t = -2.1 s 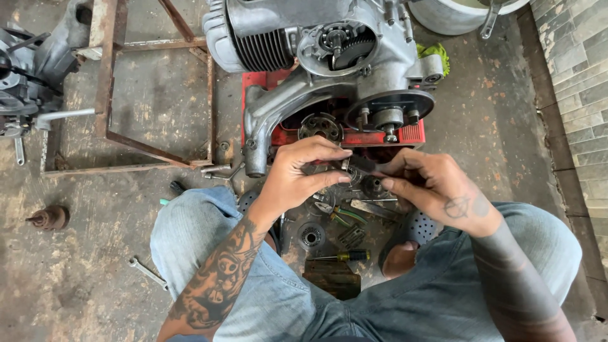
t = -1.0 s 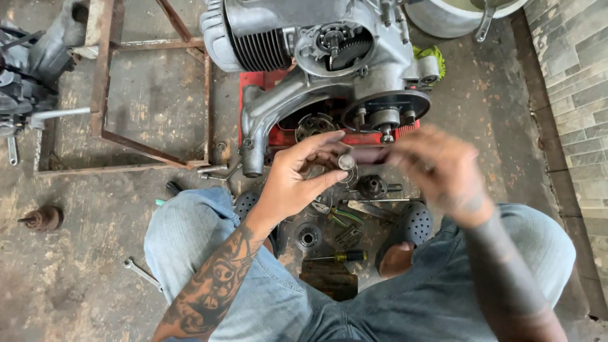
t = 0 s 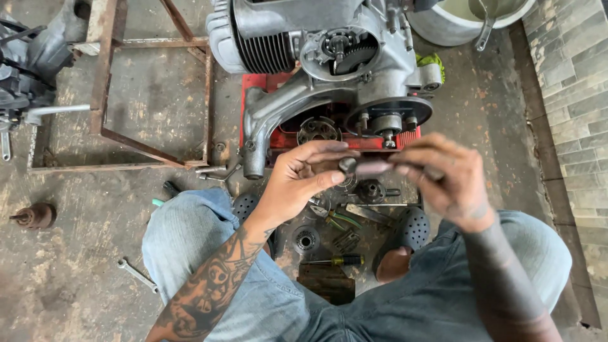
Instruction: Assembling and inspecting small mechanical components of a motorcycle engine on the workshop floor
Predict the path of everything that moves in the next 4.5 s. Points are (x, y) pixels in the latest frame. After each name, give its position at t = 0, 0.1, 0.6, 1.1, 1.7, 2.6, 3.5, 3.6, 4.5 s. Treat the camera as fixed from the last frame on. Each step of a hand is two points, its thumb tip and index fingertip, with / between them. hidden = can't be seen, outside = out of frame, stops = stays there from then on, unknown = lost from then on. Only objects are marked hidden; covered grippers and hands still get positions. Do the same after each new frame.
red-handled file wrapped in sandpaper: (378, 166) (378, 169) (367, 174) (370, 165) (370, 163) (374, 167) (378, 166) (378, 170) (378, 159)
left hand: (341, 181)/(345, 147) (341, 180)/(344, 147) (348, 187)/(348, 149) (349, 184)/(339, 147) (343, 178)/(338, 135) (342, 179)/(345, 156) (347, 185)/(345, 158) (349, 188)/(347, 160) (342, 179)/(343, 154)
right hand: (401, 168)/(397, 158) (401, 169)/(397, 159) (385, 175)/(380, 168) (391, 168)/(387, 163) (390, 165)/(385, 159) (395, 168)/(387, 163) (402, 168)/(393, 163) (403, 173)/(397, 167) (399, 164)/(395, 159)

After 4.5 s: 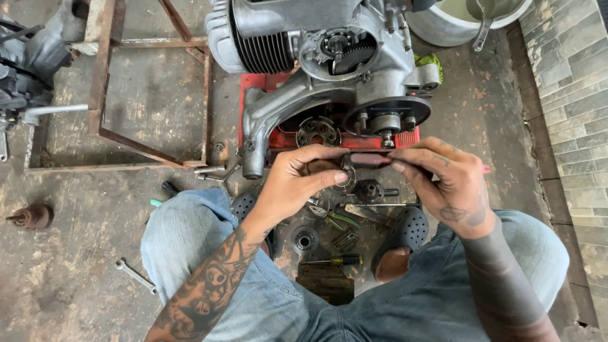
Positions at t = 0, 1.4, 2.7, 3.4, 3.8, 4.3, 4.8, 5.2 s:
small metal spring cup: (346, 163) (348, 167) (345, 163) (347, 161) (351, 174) (351, 173) (352, 177) (299, 132)
red-handled file wrapped in sandpaper: (376, 160) (369, 169) (380, 158) (377, 163) (382, 178) (381, 183) (378, 184) (409, 152)
left hand: (341, 179)/(341, 155) (348, 185)/(345, 158) (339, 165)/(343, 153) (349, 168)/(354, 147) (345, 186)/(359, 166) (346, 179)/(356, 164) (347, 180)/(359, 165) (289, 139)/(302, 117)
right hand: (397, 164)/(393, 159) (385, 173)/(379, 168) (396, 165)/(393, 157) (398, 173)/(391, 165) (398, 194)/(392, 183) (387, 201)/(382, 178) (390, 195)/(381, 189) (420, 172)/(415, 171)

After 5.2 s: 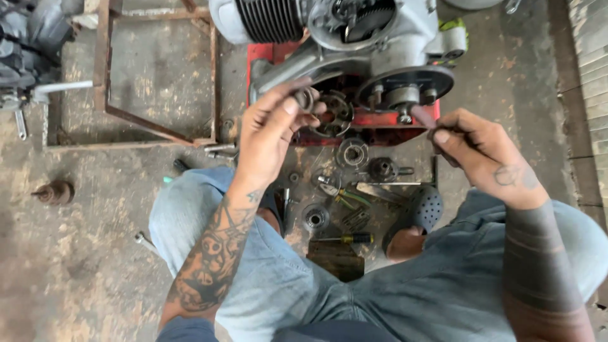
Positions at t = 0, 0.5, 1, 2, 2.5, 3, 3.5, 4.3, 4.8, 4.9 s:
small metal spring cup: (304, 99) (272, 159) (295, 162) (251, 140) (250, 133) (229, 128) (277, 134) hidden hidden hidden
red-handled file wrapped in sandpaper: (427, 121) (384, 197) (368, 210) (377, 211) stops
clutch coil spring: hidden hidden hidden hidden hidden (244, 103) (278, 132) (363, 140) (381, 139) (380, 138)
round clutch basket with springs: (331, 113) (331, 113) (331, 113) (331, 113) (331, 113) (331, 113) (331, 113) (331, 113) (324, 101) (324, 100)
left hand: (294, 107)/(308, 82) (260, 140)/(282, 161) (288, 159)/(297, 156) (243, 141)/(248, 135) (241, 134)/(248, 126) (222, 131)/(226, 119) (273, 137)/(277, 126) (321, 136)/(324, 144) (320, 124)/(316, 132) (320, 125)/(315, 132)
right hand: (437, 142)/(431, 142) (392, 208)/(391, 200) (374, 208)/(372, 208) (365, 209)/(365, 199) (266, 122)/(263, 108) (245, 112)/(240, 98) (279, 138)/(274, 124) (362, 148)/(361, 132) (379, 145)/(379, 131) (379, 145)/(379, 130)

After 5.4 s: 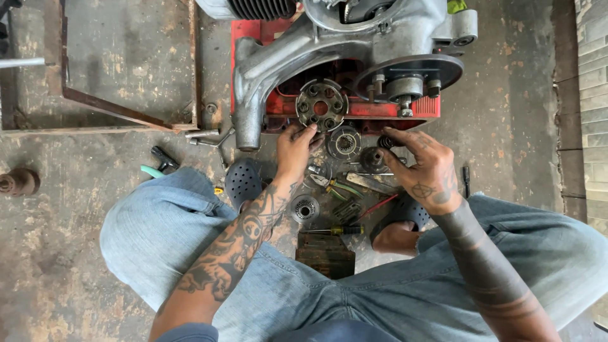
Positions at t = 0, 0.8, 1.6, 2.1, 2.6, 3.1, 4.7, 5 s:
clutch coil spring: (386, 143) (372, 143) (351, 158) (358, 160) (359, 159) (362, 162) hidden hidden
round clutch basket with springs: (321, 105) (335, 139) (344, 168) (348, 169) (349, 169) (350, 172) (253, 171) (251, 167)
left hand: (312, 126)/(308, 127) (318, 163)/(313, 158) (326, 185)/(321, 174) (329, 185)/(324, 174) (327, 186)/(325, 175) (328, 189)/(327, 179) (238, 184)/(238, 180) (237, 181)/(236, 177)
right hand: (384, 149)/(386, 131) (368, 147)/(366, 133) (356, 163)/(353, 153) (363, 163)/(357, 155) (372, 170)/(364, 157) (375, 169)/(365, 158) (299, 183)/(294, 164) (282, 205)/(276, 194)

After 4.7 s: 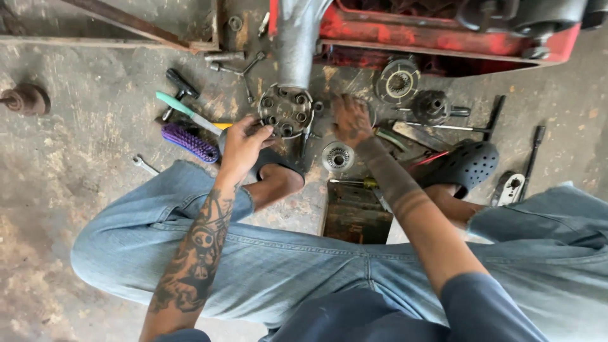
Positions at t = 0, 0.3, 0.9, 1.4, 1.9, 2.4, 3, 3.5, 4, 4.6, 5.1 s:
round clutch basket with springs: (286, 110) (271, 90) (252, 88) (260, 87) (274, 104) (304, 117) (316, 112) (312, 109) (308, 110) (317, 104) (317, 104)
socket wrench with chrome head: (307, 135) (303, 131) (327, 156) stops
left hand: (269, 127)/(267, 120) (267, 123)/(265, 117) (265, 123)/(262, 115) (264, 126)/(261, 118) (271, 131)/(268, 125) (292, 134)/(288, 132) (293, 123)/(293, 120) (293, 123)/(291, 119) (289, 121)/(285, 118) (286, 118)/(282, 114) (298, 153)/(297, 132)
right hand: (335, 122)/(331, 97) (311, 144)/(305, 130) (339, 123)/(342, 102) (336, 126)/(333, 100) (345, 141)/(335, 122) (380, 134)/(377, 109) (394, 142)/(393, 121) (396, 141)/(393, 125) (394, 138)/(391, 123) (362, 140)/(363, 127) (344, 132)/(343, 124)

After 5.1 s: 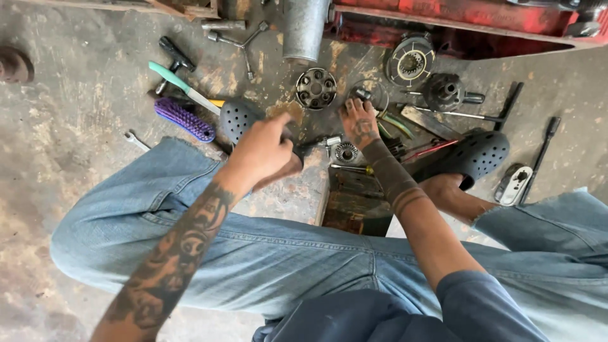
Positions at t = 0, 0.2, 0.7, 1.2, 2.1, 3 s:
small metal washer: hidden hidden hidden (334, 136) (342, 119) hidden
left hand: (290, 142)/(290, 119) (297, 148)/(300, 130) (287, 131)/(288, 114) (287, 136)/(285, 121) (302, 135)/(300, 123) (311, 136)/(311, 130)
right hand: (342, 117)/(342, 109) (341, 131)/(343, 112) (332, 136)/(334, 132) (329, 139)/(338, 137) (364, 127)/(357, 117) (343, 137)/(338, 127)

